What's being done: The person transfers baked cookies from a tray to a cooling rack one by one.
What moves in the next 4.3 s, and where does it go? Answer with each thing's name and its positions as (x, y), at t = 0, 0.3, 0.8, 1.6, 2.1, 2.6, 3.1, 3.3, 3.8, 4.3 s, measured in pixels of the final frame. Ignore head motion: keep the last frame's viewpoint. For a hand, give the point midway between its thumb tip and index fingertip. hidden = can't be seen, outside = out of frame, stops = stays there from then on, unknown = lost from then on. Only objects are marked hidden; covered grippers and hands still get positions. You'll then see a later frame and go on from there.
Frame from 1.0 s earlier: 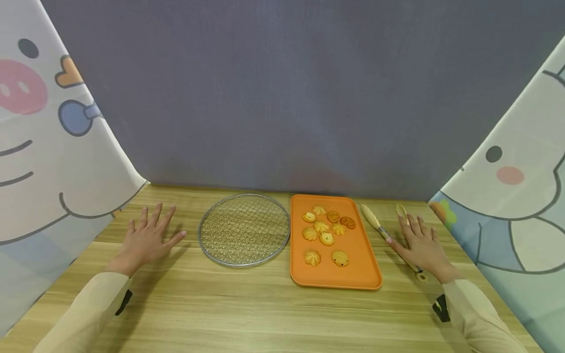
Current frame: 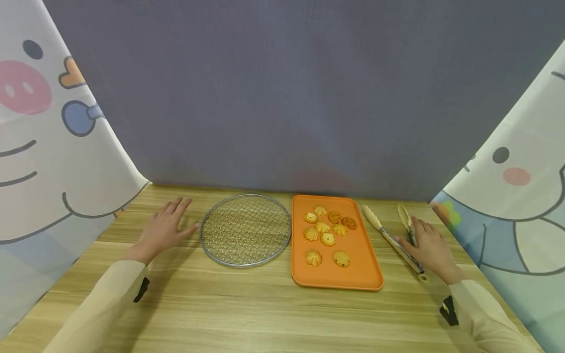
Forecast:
metal tongs with cream tips: (401, 238) (401, 238) (401, 238) (401, 238) (401, 237) (402, 234) (405, 226) (406, 225) (405, 221) (395, 227)
left hand: (188, 214) (193, 216) (204, 224) (208, 230) stops

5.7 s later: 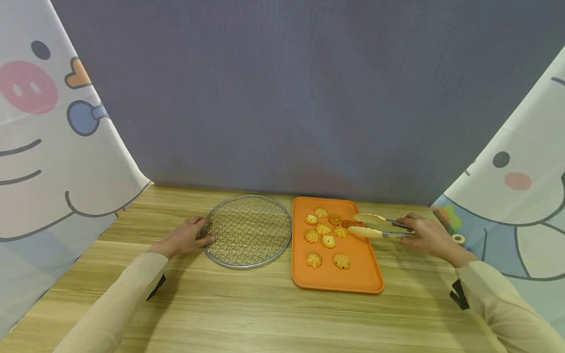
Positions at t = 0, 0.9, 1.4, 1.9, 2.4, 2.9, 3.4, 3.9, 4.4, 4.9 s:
metal tongs with cream tips: (400, 229) (396, 226) (395, 225) (395, 222) (378, 219) (350, 215) (325, 209) (311, 207) (301, 207) (302, 207)
dark orange-brown cookie: (349, 224) (348, 223) (349, 223) (348, 219) (331, 217) (305, 214) (284, 209) (273, 208) (266, 209) (266, 209)
right hand: (404, 234) (399, 230) (398, 230) (398, 227) (378, 222) (351, 218) (325, 212) (309, 209) (299, 209) (300, 208)

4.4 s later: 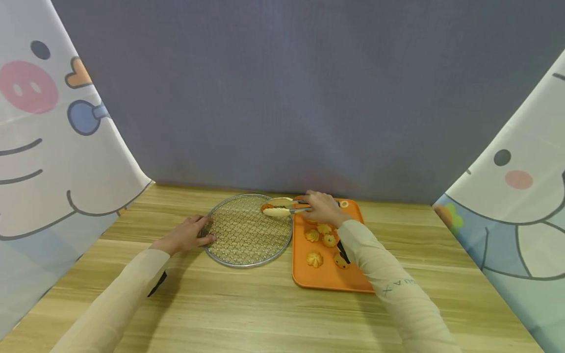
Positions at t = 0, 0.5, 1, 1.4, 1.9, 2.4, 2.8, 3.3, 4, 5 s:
metal tongs with cream tips: (302, 206) (303, 206) (312, 205) (328, 210) (350, 222) (357, 231) (359, 234) (358, 233) (357, 231) (325, 220)
golden ridged cookie: (312, 235) (312, 235) (312, 235) (312, 235) (312, 235) (312, 235) (312, 235) (311, 234) (310, 231) (282, 223)
right hand: (300, 208) (300, 207) (309, 208) (327, 214) (348, 226) (358, 235) (359, 238) (358, 238) (357, 235) (324, 225)

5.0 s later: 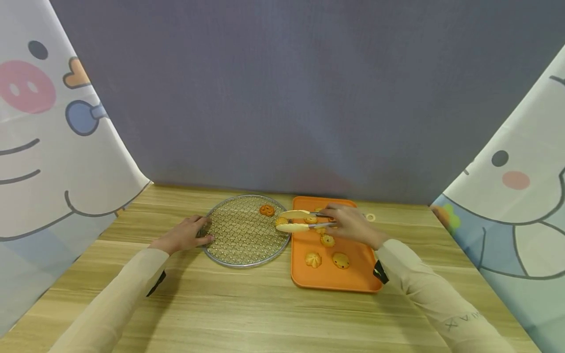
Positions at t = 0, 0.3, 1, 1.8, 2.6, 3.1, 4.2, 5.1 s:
metal tongs with cream tips: (324, 220) (313, 218) (292, 207) (281, 205) (283, 205) (293, 206) (335, 213) (350, 218)
golden ridged cookie: (281, 223) (272, 221) (254, 209) (247, 206) stops
right hand: (322, 225) (311, 222) (289, 211) (277, 208) (278, 207) (288, 209) (332, 218) (348, 222)

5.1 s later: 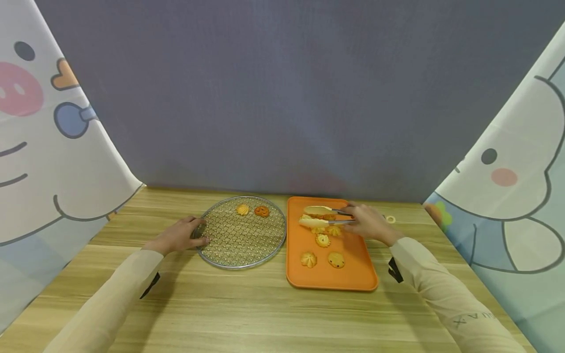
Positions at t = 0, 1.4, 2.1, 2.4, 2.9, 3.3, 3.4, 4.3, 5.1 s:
metal tongs with cream tips: (345, 218) (343, 216) (341, 217) (341, 217) (340, 213) (332, 212) (329, 212) (287, 215) (263, 211)
pale yellow cookie with dark specks: (305, 219) (305, 218) (302, 218) (302, 218) (301, 213) (292, 212) (288, 212) (248, 220) (228, 214)
right hand: (343, 222) (341, 221) (340, 221) (340, 220) (339, 216) (330, 216) (327, 216) (284, 220) (259, 214)

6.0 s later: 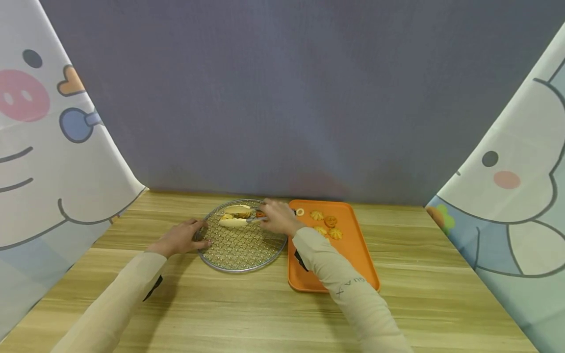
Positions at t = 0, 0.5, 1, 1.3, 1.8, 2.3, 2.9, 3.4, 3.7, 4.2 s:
metal tongs with cream tips: (260, 215) (267, 215) (284, 220) (298, 225) (319, 235) (338, 246) (355, 256) stops
right hand: (256, 217) (262, 218) (281, 224) (294, 231) (317, 241) (337, 251) (356, 261) stops

